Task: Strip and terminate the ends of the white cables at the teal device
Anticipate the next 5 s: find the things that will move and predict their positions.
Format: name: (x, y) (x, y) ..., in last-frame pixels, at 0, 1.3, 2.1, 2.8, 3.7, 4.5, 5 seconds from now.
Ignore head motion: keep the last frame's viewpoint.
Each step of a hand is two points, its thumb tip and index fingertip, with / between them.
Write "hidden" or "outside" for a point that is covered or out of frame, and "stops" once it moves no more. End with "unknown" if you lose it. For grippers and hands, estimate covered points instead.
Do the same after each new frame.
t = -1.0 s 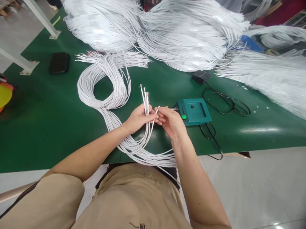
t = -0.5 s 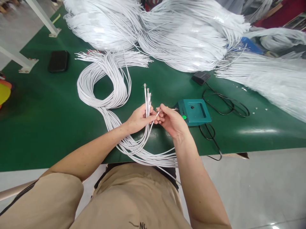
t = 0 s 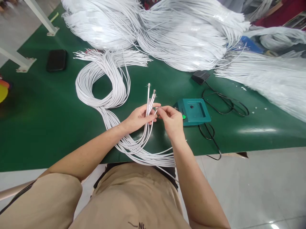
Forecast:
left hand: (157, 116)/(160, 105) (157, 114)/(156, 105) (155, 115)/(154, 106) (154, 115)/(153, 105) (156, 118)/(150, 112) (155, 115)/(149, 111) (155, 115)/(156, 102)
right hand: (158, 109)/(157, 111) (162, 106)/(159, 108) (171, 108)/(166, 110) (170, 106)/(169, 101) (150, 107)/(153, 109) (153, 102)/(155, 110) (158, 106)/(156, 109)

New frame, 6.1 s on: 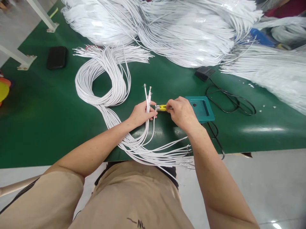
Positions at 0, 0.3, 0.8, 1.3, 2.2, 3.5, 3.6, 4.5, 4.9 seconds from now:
left hand: (157, 113)/(156, 105) (156, 114)/(155, 106) (156, 114)/(155, 109) (154, 111)/(157, 109) (156, 115)/(149, 110) (158, 113)/(156, 104) (158, 113)/(156, 104) (156, 114)/(155, 105) (155, 115)/(154, 111)
right hand: (170, 107)/(167, 109) (180, 101)/(184, 92) (148, 131)/(150, 135) (151, 119)/(152, 123) (158, 109)/(159, 112) (169, 108)/(166, 106) (170, 109)/(167, 108) (181, 102)/(184, 93) (143, 130)/(146, 131)

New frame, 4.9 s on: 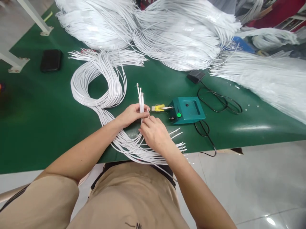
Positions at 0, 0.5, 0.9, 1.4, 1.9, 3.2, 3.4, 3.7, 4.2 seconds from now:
left hand: (151, 114)/(150, 111) (153, 120)/(152, 106) (150, 111)/(143, 108) (151, 111)/(143, 108) (151, 113)/(143, 109) (151, 114)/(153, 104) stops
right hand: (139, 129)/(142, 130) (151, 102)/(153, 102) (146, 105)/(148, 106) (152, 102)/(151, 106) (155, 99)/(153, 107) (155, 107)/(153, 113) (160, 106)/(158, 105) (165, 108)/(163, 109) (167, 104)/(167, 100)

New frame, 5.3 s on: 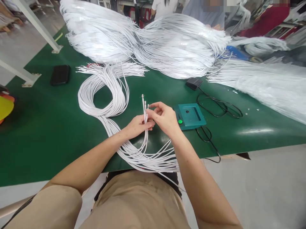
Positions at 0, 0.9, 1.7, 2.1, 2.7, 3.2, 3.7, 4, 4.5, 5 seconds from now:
left hand: (156, 124)/(154, 124) (154, 122)/(151, 108) (154, 121)/(156, 113) (154, 120)/(153, 113) (154, 120)/(152, 112) (154, 122)/(153, 114) (152, 121)/(152, 116) (153, 121)/(152, 118) (153, 117)/(153, 116) (155, 123)/(149, 115)
right hand: (149, 109)/(151, 109) (156, 108)/(155, 114) (154, 115)/(155, 116) (161, 113)/(159, 112) (167, 115)/(164, 115) (169, 110)/(169, 104) (148, 128)/(146, 129) (151, 136)/(152, 141) (151, 108)/(151, 110) (158, 103)/(157, 107)

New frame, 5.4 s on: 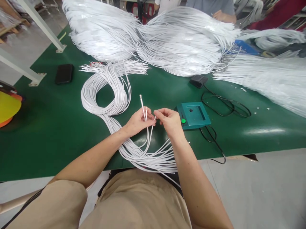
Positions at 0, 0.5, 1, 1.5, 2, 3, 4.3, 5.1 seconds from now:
left hand: (156, 122)/(150, 115) (156, 120)/(148, 116) (156, 120)/(153, 114) (155, 119)/(157, 112) (155, 118)/(157, 111) (156, 118)/(155, 111) (154, 118)/(153, 120) (154, 119)/(154, 111)
right hand: (154, 111)/(155, 116) (159, 108)/(156, 115) (159, 111)/(157, 117) (159, 115)/(157, 119) (156, 115)/(154, 117) (171, 113)/(166, 116) (149, 137)/(154, 138) (157, 127)/(155, 129)

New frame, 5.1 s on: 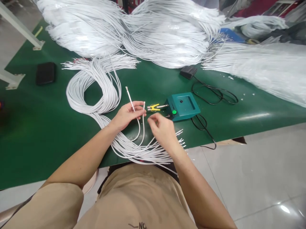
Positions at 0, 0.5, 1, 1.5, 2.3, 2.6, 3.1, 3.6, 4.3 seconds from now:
left hand: (145, 111)/(144, 104) (146, 112)/(145, 104) (146, 114)/(146, 99) (146, 114)/(149, 102) (146, 114)/(147, 106) (147, 113)/(146, 105) (147, 113)/(146, 106) (145, 113)/(143, 105) (148, 113)/(148, 113)
right hand: (148, 119)/(147, 122) (145, 106)/(146, 108) (144, 100)/(144, 109) (147, 106)/(147, 108) (148, 109)/(147, 114) (158, 106)/(156, 108) (159, 106)/(156, 108) (166, 100)/(167, 91) (144, 111)/(144, 113)

